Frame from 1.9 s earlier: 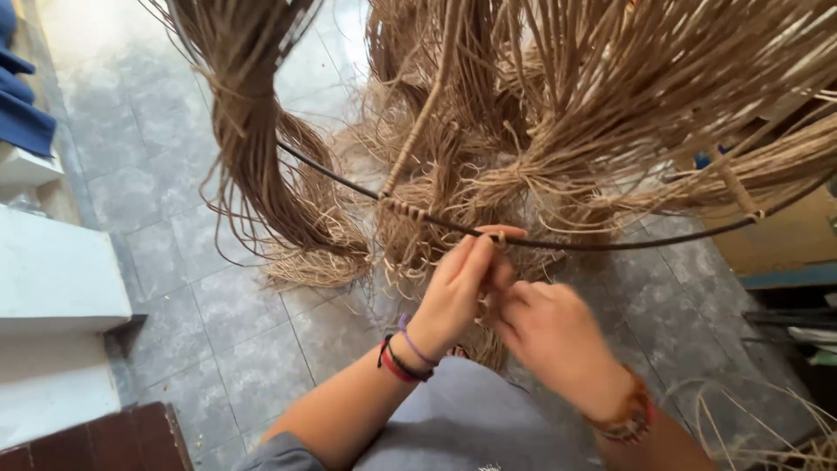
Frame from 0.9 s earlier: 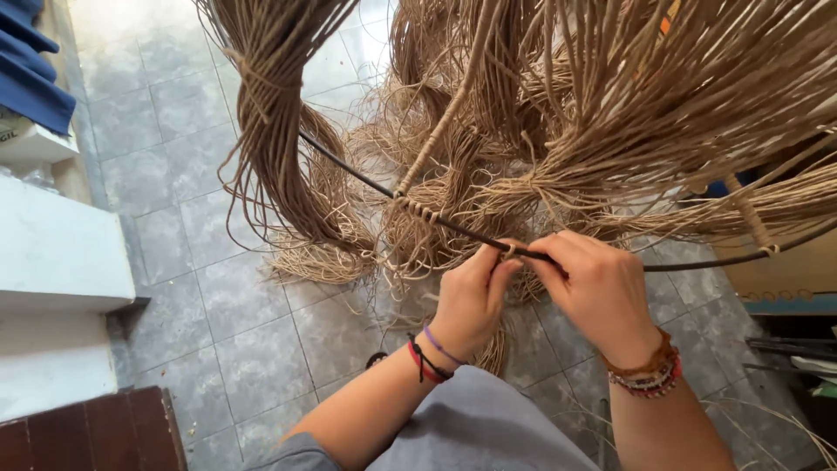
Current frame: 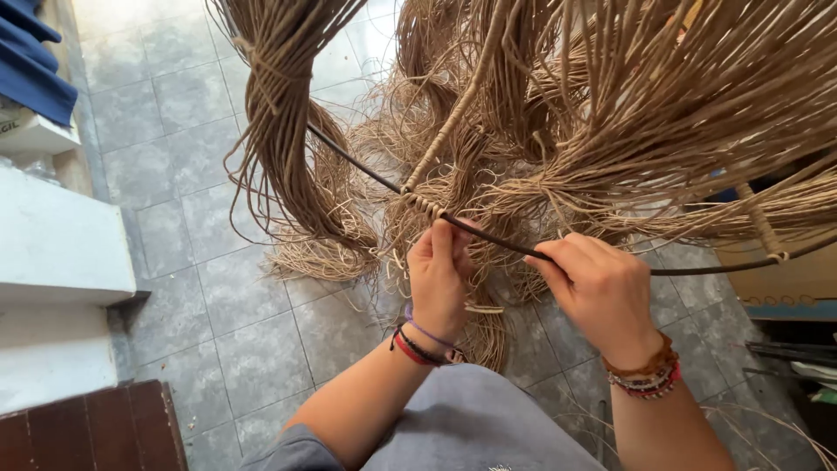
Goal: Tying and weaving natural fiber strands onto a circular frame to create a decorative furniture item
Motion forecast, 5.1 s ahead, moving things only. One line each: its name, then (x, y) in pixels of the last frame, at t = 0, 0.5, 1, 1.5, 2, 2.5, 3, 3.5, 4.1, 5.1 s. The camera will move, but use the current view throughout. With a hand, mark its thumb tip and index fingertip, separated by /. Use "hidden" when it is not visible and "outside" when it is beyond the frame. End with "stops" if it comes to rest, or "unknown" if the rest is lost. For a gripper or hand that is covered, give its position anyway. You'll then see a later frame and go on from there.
left hand: (438, 218)/(473, 227) (420, 284)/(409, 284) (577, 435)/(607, 422) outside outside outside outside outside outside outside
right hand: (533, 257)/(538, 253) (523, 258)/(526, 232) (542, 458)/(576, 418) outside outside outside outside outside outside outside

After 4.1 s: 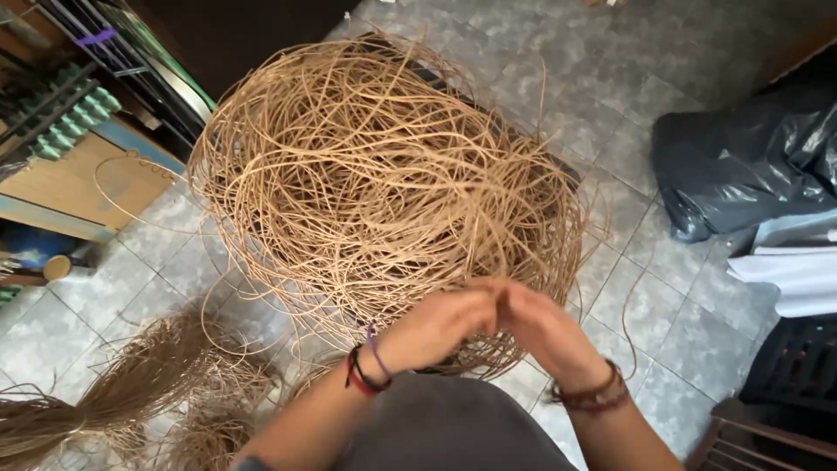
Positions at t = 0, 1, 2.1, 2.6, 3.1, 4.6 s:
tan fiber strand: (494, 277) (476, 291) (516, 267) (515, 268) (534, 265) (529, 201)
left hand: (487, 311)/(491, 334) (454, 236)/(469, 255) (500, 257)/(495, 258) (500, 260)/(499, 258) (468, 229)/(482, 200) (410, 255)/(379, 292)
right hand: (508, 295)/(467, 284) (497, 308)/(480, 331) (530, 283)/(528, 257) (525, 278)/(520, 270) (540, 279)/(547, 279) (536, 220)/(543, 229)

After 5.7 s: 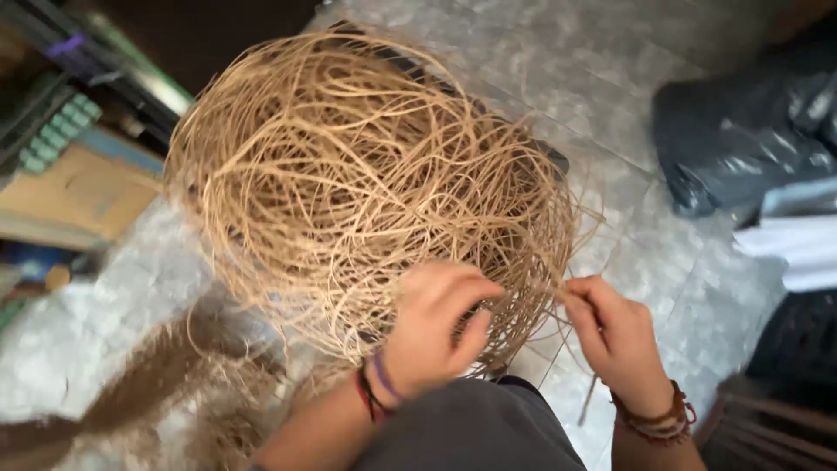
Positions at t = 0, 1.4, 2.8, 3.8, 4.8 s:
tan fiber strand: (549, 290) (589, 441) outside outside outside
left hand: (487, 311)/(499, 292) (505, 412)/(535, 417) outside outside outside
right hand: (570, 301)/(561, 297) (585, 398)/(581, 413) outside outside outside

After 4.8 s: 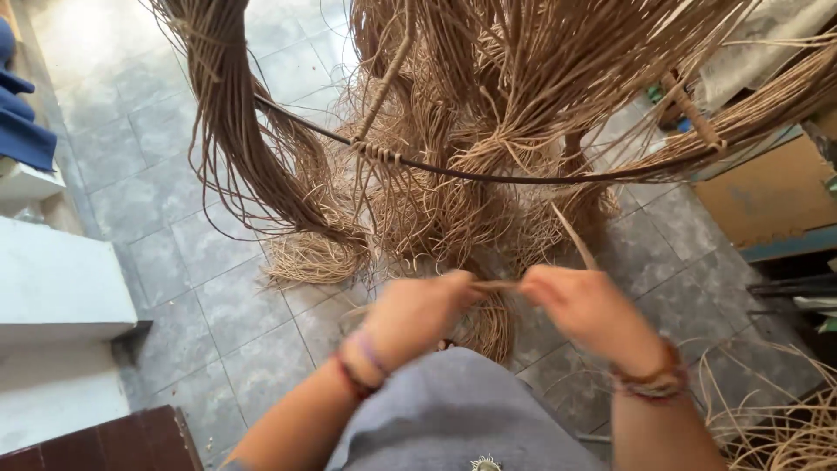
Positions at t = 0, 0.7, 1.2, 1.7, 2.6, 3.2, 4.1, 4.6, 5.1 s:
tan fiber strand: (497, 285) (470, 287) (481, 277) (489, 263) (507, 189) (533, 209) (507, 230) (517, 228) (505, 220)
left hand: (467, 296)/(460, 297) (444, 323)/(440, 270) (435, 271)/(436, 268) (438, 264)/(440, 263) (504, 196)/(493, 157) (538, 229)/(535, 226) (498, 265)/(487, 291) (499, 302)/(492, 295) (524, 259)/(519, 266)
right hand: (529, 284)/(531, 300) (504, 287)/(503, 290) (527, 285)/(520, 294) (538, 271)/(539, 280) (512, 185)/(511, 180) (525, 255)/(539, 256) (511, 247)/(511, 241) (528, 233)/(535, 229) (508, 237)/(518, 225)

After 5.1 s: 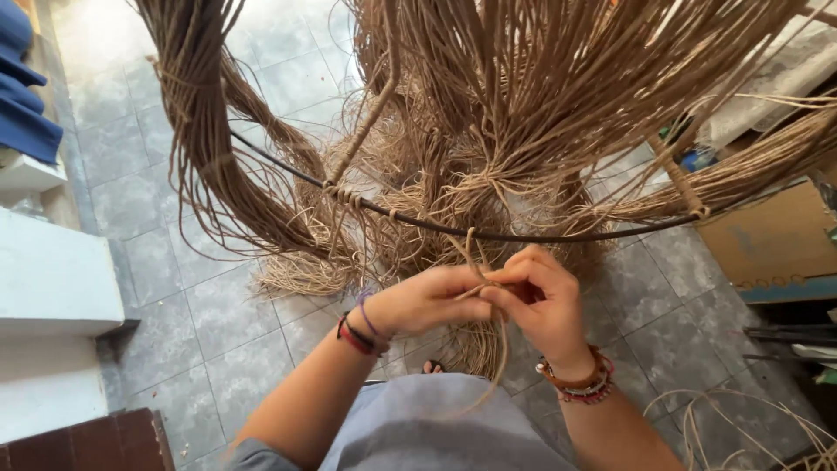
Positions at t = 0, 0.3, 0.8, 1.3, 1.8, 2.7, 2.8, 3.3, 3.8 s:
tan fiber strand: (476, 268) (472, 268) (469, 275) (463, 279) (460, 283) (455, 266) (457, 277) (454, 287) (444, 287)
left hand: (493, 311)/(488, 316) (499, 300)/(497, 300) (478, 343)/(464, 353) (476, 313)/(478, 321) (438, 334)/(433, 338) (423, 273)/(450, 299) (432, 241)/(446, 274) (375, 149)/(383, 204) (364, 271)/(401, 305)
right hand: (477, 286)/(488, 275) (486, 281)/(483, 272) (483, 292)/(478, 284) (484, 297)/(475, 291) (485, 292)/(476, 286) (475, 300)/(475, 297) (476, 287)/(473, 285) (477, 292)/(460, 283) (463, 291)/(433, 283)

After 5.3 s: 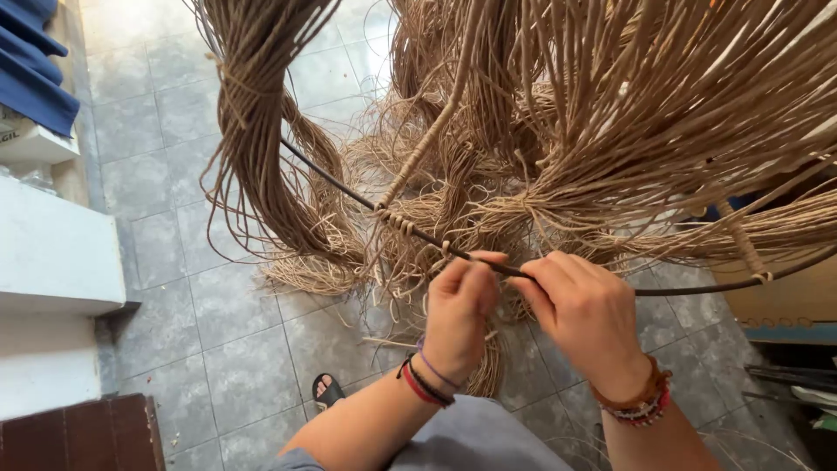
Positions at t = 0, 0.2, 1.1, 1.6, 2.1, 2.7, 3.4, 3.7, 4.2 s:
tan fiber strand: (446, 247) (417, 231) hidden hidden hidden hidden hidden hidden hidden
tan fiber strand: (471, 260) (424, 238) hidden hidden hidden hidden hidden hidden hidden
left hand: (486, 264)/(500, 255) (434, 245)/(453, 234) (480, 379)/(487, 371) outside outside outside outside outside outside
right hand: (516, 277)/(526, 275) (516, 279)/(527, 277) (525, 347)/(534, 300) outside outside outside outside outside outside

